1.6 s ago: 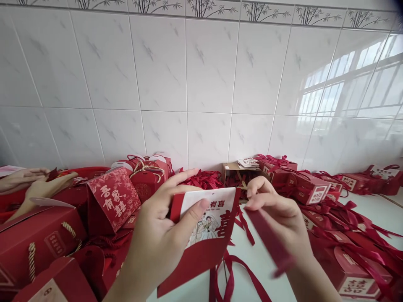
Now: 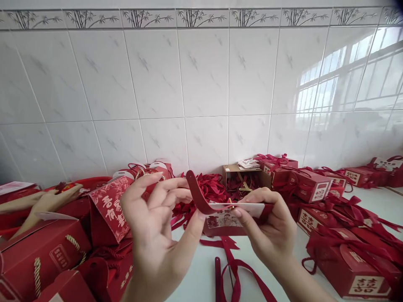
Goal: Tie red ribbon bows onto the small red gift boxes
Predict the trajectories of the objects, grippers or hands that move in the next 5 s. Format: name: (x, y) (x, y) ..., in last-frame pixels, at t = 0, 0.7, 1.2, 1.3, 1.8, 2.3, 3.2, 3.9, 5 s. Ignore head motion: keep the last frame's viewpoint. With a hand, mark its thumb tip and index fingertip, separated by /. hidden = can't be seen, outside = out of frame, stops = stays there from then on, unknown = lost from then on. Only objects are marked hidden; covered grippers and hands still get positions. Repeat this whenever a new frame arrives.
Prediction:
red gift box with white cartoon couple card: (232, 218) (234, 221) (235, 222) (234, 223) (236, 225) (235, 226) (243, 221) (232, 216) (219, 212)
dark red leather strap: (199, 198) (203, 219) (202, 225) (201, 226) (202, 226) (205, 228) (220, 244) (226, 262) (239, 274)
left hand: (198, 207)/(164, 176) (214, 215)/(215, 208) (214, 217)/(215, 220) (214, 217)/(216, 220) (212, 218)/(217, 219) (214, 221)/(216, 219) (221, 241)/(228, 234) (226, 241)/(235, 242) (225, 252)/(245, 254)
right hand: (237, 209)/(249, 208) (233, 220)/(245, 215) (234, 223)/(244, 219) (234, 224)/(244, 220) (235, 228)/(246, 223) (234, 236)/(243, 227) (239, 230)/(250, 224) (247, 242)/(260, 236) (245, 244)/(240, 253)

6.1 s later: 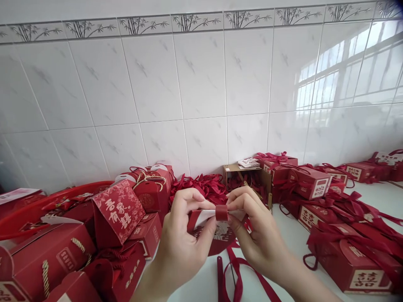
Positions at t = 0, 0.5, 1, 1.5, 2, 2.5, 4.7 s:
red gift box with white cartoon couple card: (219, 228) (226, 249) (294, 135) hidden hidden hidden hidden
dark red leather strap: (221, 213) (220, 195) (329, 126) hidden hidden hidden hidden
red satin ribbon: hidden hidden (253, 225) (253, 225) (253, 225) (259, 229) (279, 273)
left hand: (212, 216)/(205, 203) (218, 204)/(201, 188) (202, 195)/(185, 177) (202, 195)/(190, 178) (170, 192)/(161, 178) (167, 193)/(161, 178) (114, 194)/(104, 189)
right hand: (232, 214)/(229, 219) (239, 211)/(238, 215) (314, 157)/(314, 153) (270, 168)/(270, 157) (243, 200)/(241, 198) (247, 201)/(246, 199) (255, 216)/(257, 216)

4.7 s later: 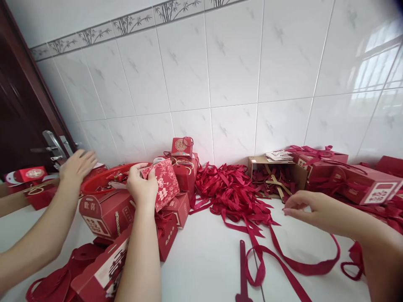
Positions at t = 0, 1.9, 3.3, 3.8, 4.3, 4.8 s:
red floral gift box: (160, 185) hidden hidden (286, 255) (296, 258) (305, 261)
gold leather strap: hidden (276, 179) (275, 174) (358, 184) outside outside
right hand: (283, 207)/(286, 208) (280, 166)/(283, 163) (278, 179)/(279, 183) (322, 207)/(317, 206) (322, 245)/(315, 248) (306, 214)/(305, 212)

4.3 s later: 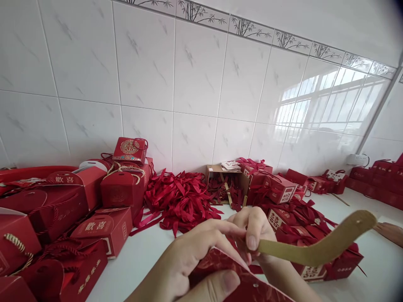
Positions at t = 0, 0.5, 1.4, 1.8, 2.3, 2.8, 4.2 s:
red floral gift box: (235, 276) (243, 277) (219, 227) (227, 224) (227, 221) (226, 226) (222, 223)
gold leather strap: (318, 250) (302, 237) (259, 270) (258, 259) (203, 191) (198, 232) (212, 267)
right hand: (256, 254)/(252, 256) (246, 224)/(246, 223) (236, 220)/(230, 225) (233, 213)/(245, 209) (229, 199)/(243, 202) (224, 246)/(239, 238) (234, 254)/(247, 246)

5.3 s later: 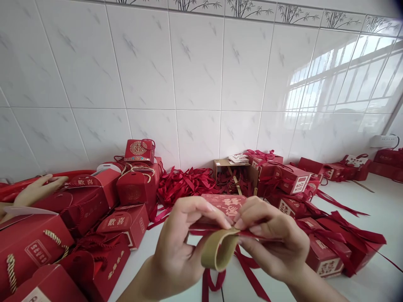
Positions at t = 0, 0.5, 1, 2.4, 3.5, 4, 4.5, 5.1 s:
red floral gift box: (225, 213) (220, 219) (244, 206) hidden hidden hidden hidden hidden
gold leather strap: (219, 249) (219, 226) (249, 175) hidden hidden hidden hidden hidden
red gift box with traditional couple picture: hidden hidden hidden hidden outside hidden hidden (199, 227)
left hand: (223, 239)/(221, 221) (211, 222)/(211, 205) (215, 209)/(208, 177) (167, 189)/(158, 179) (147, 181)/(103, 154) unknown
right hand: (241, 237)/(255, 243) (230, 220)/(230, 221) (260, 189)/(267, 201) (234, 223)/(227, 217) (237, 224)/(239, 227) (215, 257)/(213, 250) (205, 261)/(208, 249) (211, 204)/(210, 196)

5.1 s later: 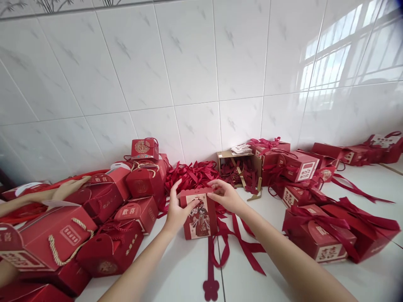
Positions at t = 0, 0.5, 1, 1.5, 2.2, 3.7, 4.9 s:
red gift box with traditional couple picture: (199, 215) (198, 216) (199, 215) (199, 216) (198, 215) (191, 218) (204, 214)
second dark red leather strap: hidden hidden hidden hidden (216, 170) (174, 259) (192, 236)
left hand: (197, 199)/(183, 183) (193, 200)/(191, 194) (194, 200)/(189, 195) (193, 200)/(189, 194) (189, 195)/(184, 185) (189, 196)/(190, 194) (192, 187)/(195, 191)
right hand: (208, 194)/(208, 186) (207, 192)/(209, 199) (247, 187)/(249, 182) (250, 184)/(249, 179) (233, 166)/(229, 166) (212, 212)/(201, 222) (212, 196)/(208, 198)

